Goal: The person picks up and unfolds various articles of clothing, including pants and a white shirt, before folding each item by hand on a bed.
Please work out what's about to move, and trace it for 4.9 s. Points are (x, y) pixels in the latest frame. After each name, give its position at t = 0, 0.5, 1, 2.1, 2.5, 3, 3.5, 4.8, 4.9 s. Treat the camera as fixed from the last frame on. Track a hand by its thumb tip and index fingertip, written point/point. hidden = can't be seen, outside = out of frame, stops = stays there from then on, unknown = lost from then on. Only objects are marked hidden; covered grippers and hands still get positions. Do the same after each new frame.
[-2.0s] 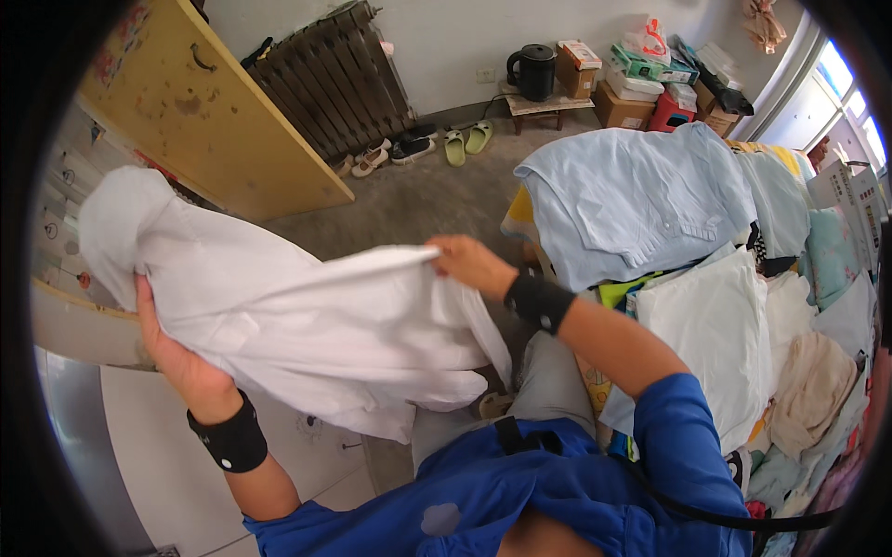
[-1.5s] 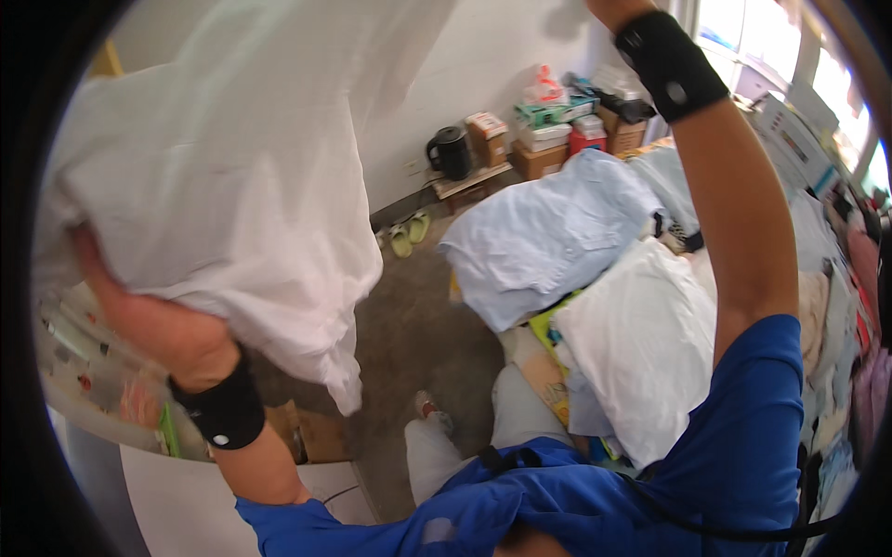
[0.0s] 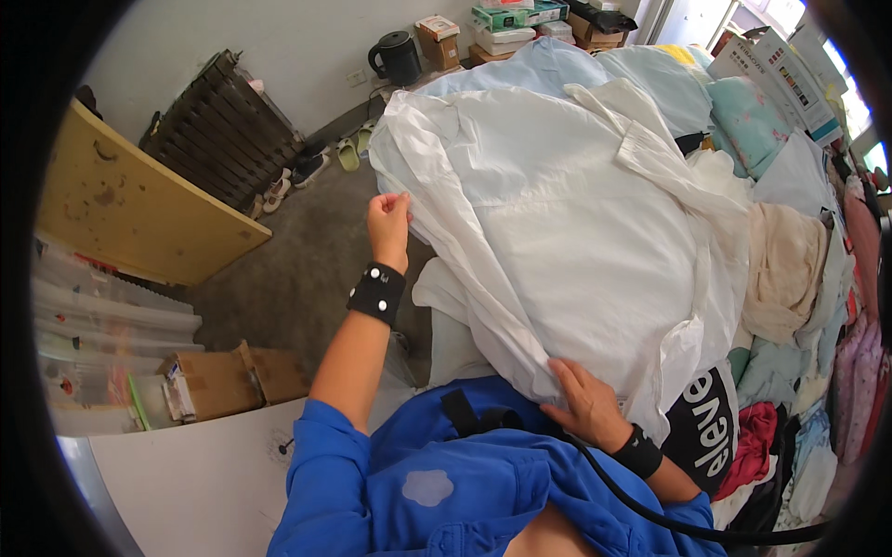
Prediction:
white hooded jacket: (569, 251) (568, 238) (600, 246) (576, 243) (594, 260) (607, 261) (612, 259) (620, 246) (624, 245)
left hand: (407, 192)/(402, 196) (377, 173)/(373, 179) (546, 110)/(535, 103) (432, 88)/(424, 92) (560, 214)/(588, 214) (550, 227)/(561, 227) (552, 239)/(562, 240) (652, 155)/(651, 131) (659, 150)/(657, 119)
right hand: (549, 400)/(555, 364) (564, 395)/(570, 377) (598, 412)/(603, 406) (605, 406)/(609, 397) (595, 409)/(594, 399) (596, 403)/(599, 401) (602, 389)/(606, 390) (697, 344)/(705, 330) (718, 345)/(723, 331)

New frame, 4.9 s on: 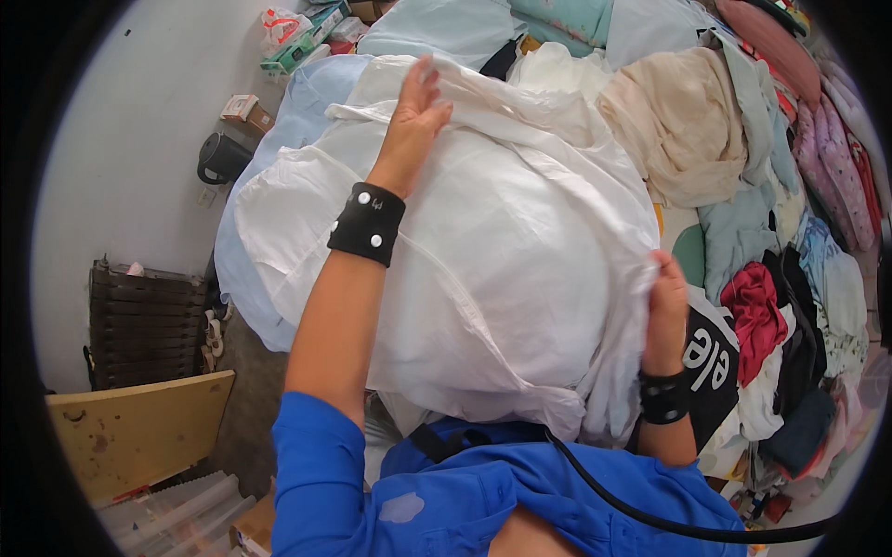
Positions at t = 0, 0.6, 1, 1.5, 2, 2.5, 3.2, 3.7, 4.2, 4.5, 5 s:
white hooded jacket: (467, 244) (494, 265) (468, 242) (463, 242) (464, 236) (467, 244) (449, 237) (450, 225) (461, 234) stops
left hand: (448, 110)/(432, 74) (515, 144)/(519, 147) (345, 150)/(338, 144) (324, 184)/(322, 181) (313, 120)/(311, 108) (381, 180)/(363, 155) (306, 148)/(313, 154) (291, 127)/(296, 119) (399, 181)/(375, 145) (494, 257)/(489, 207) unknown
right hand: (647, 274)/(647, 253) (728, 260)/(724, 263) (568, 384)/(562, 364) (559, 379)/(557, 369) (567, 392)/(566, 380) (567, 388)/(565, 382) (509, 292)/(492, 254) (520, 292)/(500, 259) (517, 291)/(498, 255) (530, 241)/(528, 218) (595, 157)/(593, 168)

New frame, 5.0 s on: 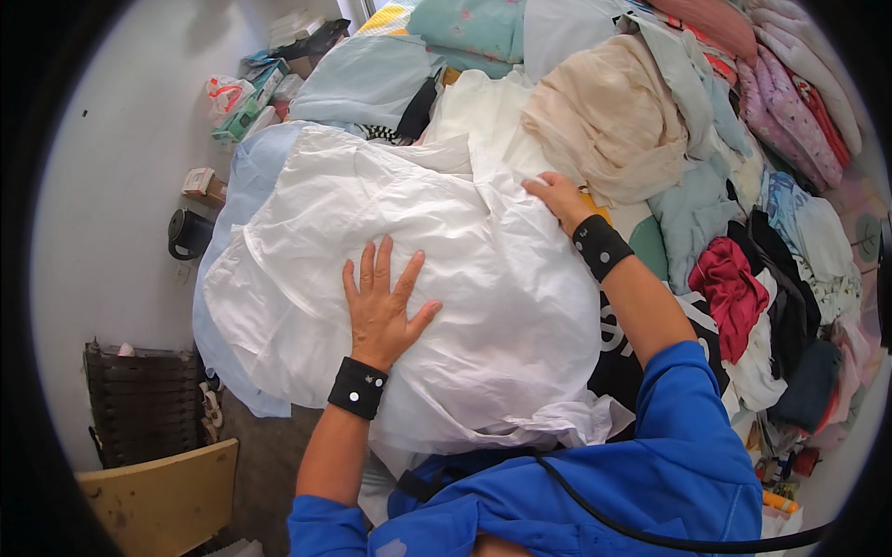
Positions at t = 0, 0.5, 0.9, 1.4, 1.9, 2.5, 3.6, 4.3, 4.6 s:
white hooded jacket: (425, 278) (427, 282) (442, 275) (426, 296) (420, 304) (445, 299) (432, 305) (426, 315) (427, 297)
right hand: (523, 178)/(526, 188) (595, 180)/(569, 181) (625, 104)/(597, 99) (632, 162)/(628, 149) (560, 302)/(556, 282) (581, 144)/(584, 144) (498, 370)/(497, 364) (489, 409)/(479, 402) (501, 418)/(484, 407)

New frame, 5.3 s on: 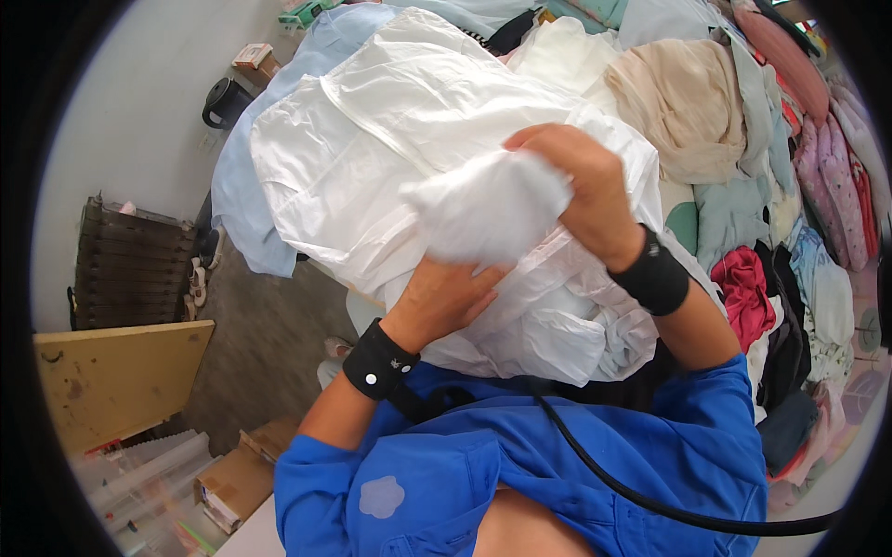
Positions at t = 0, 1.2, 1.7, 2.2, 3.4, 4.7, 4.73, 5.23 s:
white hooded jacket: (453, 195) (472, 195) (475, 194) (488, 197) (487, 216) (463, 203) (463, 203) (468, 212)
left hand: (492, 288)/(512, 259) (462, 337)/(488, 321) (426, 264)/(424, 241) (392, 262)/(397, 244) (510, 351)/(519, 324) (434, 333)/(438, 325) (433, 332)/(437, 320) (411, 338)/(426, 320)
right hand: (538, 165)/(531, 144) (608, 97)/(603, 60) (630, 130)/(634, 101) (655, 209)/(662, 189) (686, 204)/(651, 193) (658, 210)/(638, 206) (660, 208)/(637, 204) (682, 197)/(658, 187)

